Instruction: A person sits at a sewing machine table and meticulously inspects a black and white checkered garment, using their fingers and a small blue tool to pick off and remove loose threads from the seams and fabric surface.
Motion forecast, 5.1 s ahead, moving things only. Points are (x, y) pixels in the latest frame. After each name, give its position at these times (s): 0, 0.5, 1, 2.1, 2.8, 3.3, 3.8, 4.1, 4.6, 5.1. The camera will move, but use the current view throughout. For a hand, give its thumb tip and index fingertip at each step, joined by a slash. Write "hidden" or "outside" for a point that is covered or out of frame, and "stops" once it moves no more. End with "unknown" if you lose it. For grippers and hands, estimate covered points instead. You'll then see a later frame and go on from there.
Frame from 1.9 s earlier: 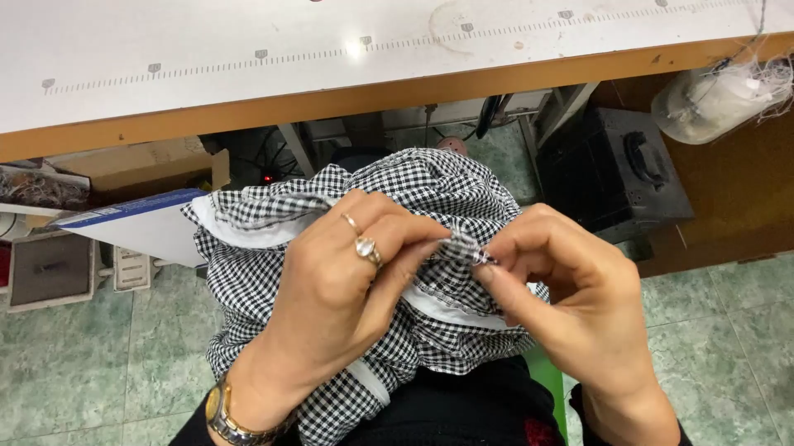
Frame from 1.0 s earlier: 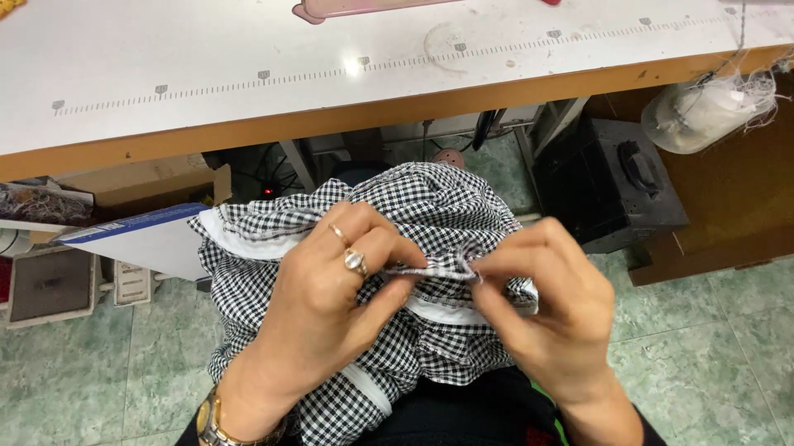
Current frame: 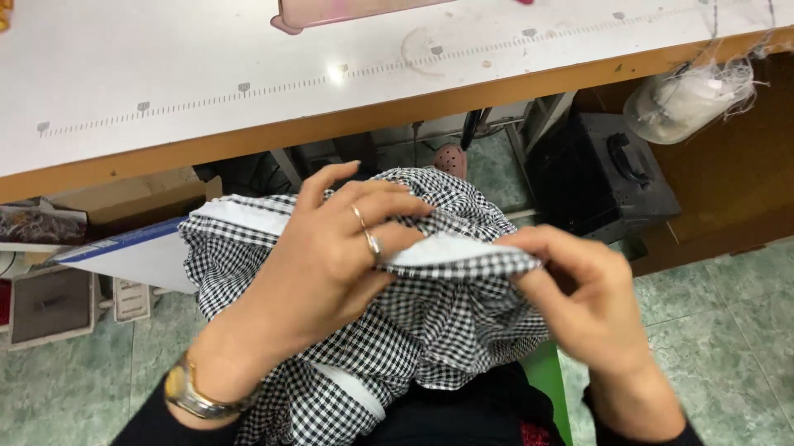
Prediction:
black and white checkered garment: (397, 304) (407, 292) (393, 293) (371, 299) (389, 305) (379, 299) (374, 303) (367, 303) (403, 295) (396, 292)
left hand: (393, 263)/(423, 238) (415, 194)/(444, 209) (421, 218)/(441, 231) (370, 219)/(392, 181) (410, 269)/(433, 184) (346, 249)/(356, 247) (351, 240)/(358, 187) (317, 257)/(346, 230) (400, 265)/(397, 241) (374, 278)/(374, 269)
right hand: (509, 265)/(492, 247) (476, 193)/(452, 228) (448, 177)/(459, 213) (453, 251)/(462, 229) (472, 243)/(469, 231) (496, 223)/(490, 217) (486, 223)/(476, 219) (482, 220)/(471, 218) (488, 243)/(472, 219) (472, 246)/(461, 232)

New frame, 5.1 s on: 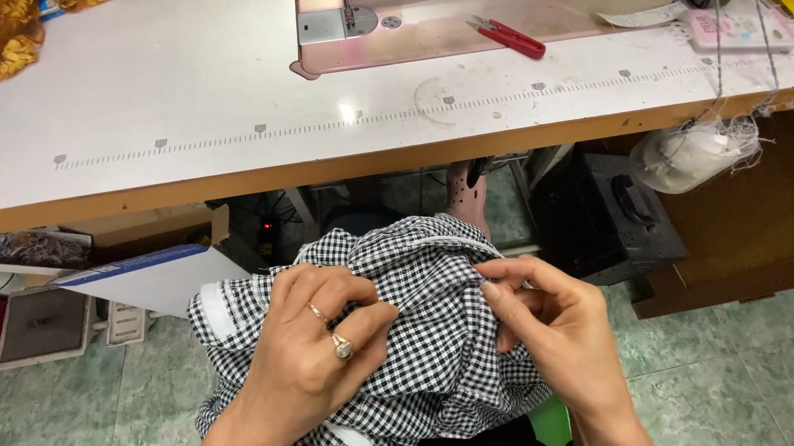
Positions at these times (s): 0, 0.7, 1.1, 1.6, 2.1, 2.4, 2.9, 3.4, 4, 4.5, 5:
black and white checkered garment: (409, 334) (391, 346) (382, 352) (378, 353) (370, 343) (353, 343) (373, 328) (416, 320) (373, 331) stops
left hand: (389, 320)/(390, 312) (349, 304)/(347, 302) (326, 310)/(322, 303) (316, 300)/(287, 258) (286, 307)/(269, 274) (226, 292)/(237, 298) (167, 284)/(137, 272) (310, 312)/(316, 296) (232, 291)/(237, 281) (284, 219)/(292, 185) (218, 209)/(180, 257)
right hand: (486, 290)/(475, 275) (498, 266)/(492, 265) (502, 268)/(496, 263) (509, 260)/(505, 257) (520, 258)/(515, 255) (523, 257)/(521, 255) (553, 247)/(549, 242) (675, 238)/(675, 229) (565, 308)/(563, 299) (567, 322)/(568, 313) (587, 297)/(591, 288)

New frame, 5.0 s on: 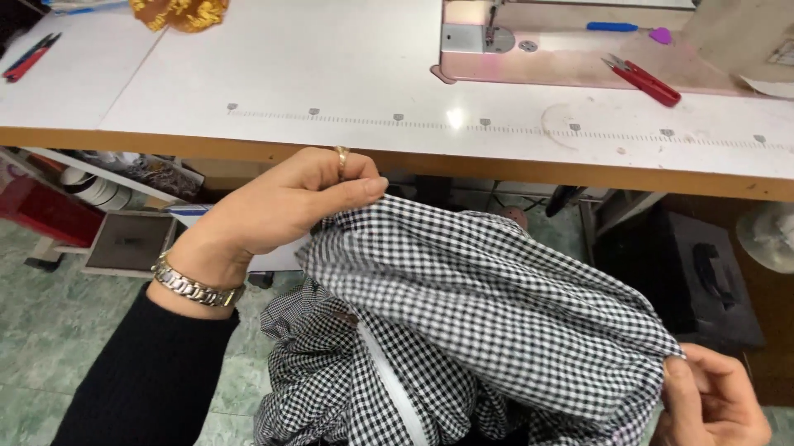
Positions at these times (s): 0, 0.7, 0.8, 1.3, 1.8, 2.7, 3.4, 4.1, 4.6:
black and white checkered garment: (459, 328) (454, 329) (454, 331) (457, 325) (460, 319) (452, 321) (448, 319) (445, 320) (474, 327)
left hand: (384, 181)/(342, 213) (377, 200)/(364, 232) (375, 241)/(383, 235) (381, 224)/(393, 189) (381, 190)/(397, 199) (379, 200)/(396, 186) (363, 191)/(391, 187) (380, 219)/(379, 190) (392, 305)/(402, 307)
right hand: (671, 354)/(676, 347) (687, 349)/(694, 344) (689, 355)/(696, 347) (683, 349)/(688, 346) (681, 356)/(684, 350) (674, 353)/(677, 346) (669, 350)/(674, 345) (667, 354)/(670, 347) (673, 361)/(678, 356)

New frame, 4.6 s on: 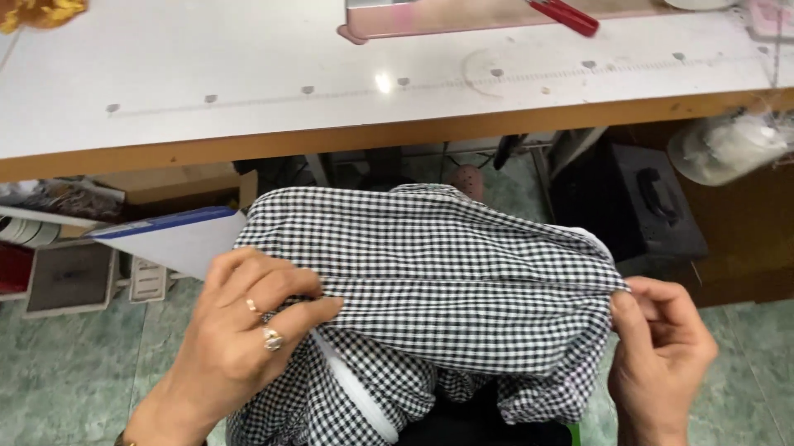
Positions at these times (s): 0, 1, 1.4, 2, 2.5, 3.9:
black and white checkered garment: (422, 304) (416, 291) (424, 284) (430, 288) (429, 287) (423, 289)
left hand: (321, 304)/(335, 303) (374, 345)/(372, 307) (401, 328)/(416, 318) (446, 303)/(442, 299) (476, 259)/(481, 273) (473, 272)/(475, 277)
right hand: (620, 293)/(624, 287) (618, 309)/(605, 299) (614, 314)/(597, 291) (603, 319)/(598, 301) (606, 324)/(603, 310) (611, 308)/(607, 300)

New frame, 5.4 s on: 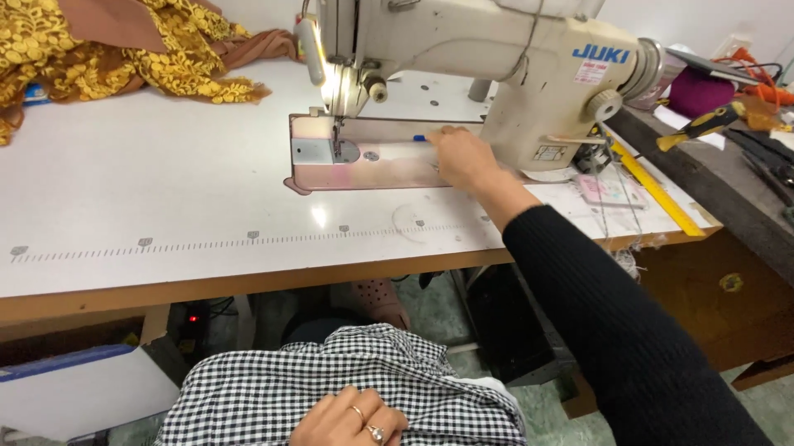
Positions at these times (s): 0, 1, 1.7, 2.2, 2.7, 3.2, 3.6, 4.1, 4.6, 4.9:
black and white checkered garment: (347, 390) outside outside outside outside outside outside outside stops
blue seam ripper: (424, 138) (479, 210) (492, 423) outside outside outside outside outside outside outside
left hand: (404, 411)/(397, 432) (399, 431)/(402, 428) outside outside outside outside outside outside/(378, 438) outside/(387, 445) outside/(380, 443)
right hand: (446, 158)/(429, 139) (454, 222)/(465, 229) (485, 435)/(471, 414) outside/(452, 440) outside/(447, 428) outside outside outside outside outside

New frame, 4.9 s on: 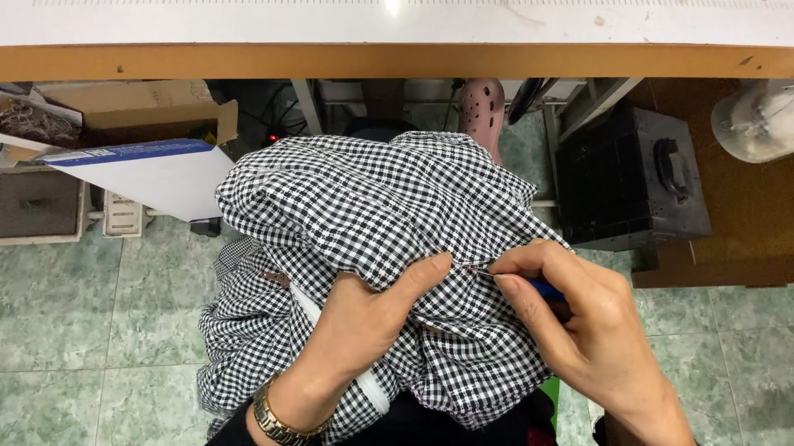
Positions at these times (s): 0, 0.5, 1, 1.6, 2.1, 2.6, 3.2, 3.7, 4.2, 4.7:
blue seam ripper: (541, 287) (537, 283) (537, 282) (513, 286) (491, 269) (521, 276) (543, 270) (540, 288) stops
left hand: (445, 262)/(440, 243) (441, 265)/(436, 242) (441, 266)/(434, 236) (440, 270)/(444, 242) (455, 279)/(458, 246) (451, 270)/(445, 234) (447, 259)/(433, 229) (441, 257)/(445, 234) (443, 260)/(430, 227) (441, 257)/(441, 235)
right hand: (504, 282)/(498, 273) (501, 276)/(491, 270) (495, 273)/(491, 263) (466, 274)/(456, 260) (452, 243)/(464, 262) (482, 275)/(480, 254) (507, 269)/(493, 234) (500, 277)/(481, 247) (497, 276)/(478, 246) (492, 270)/(470, 251)

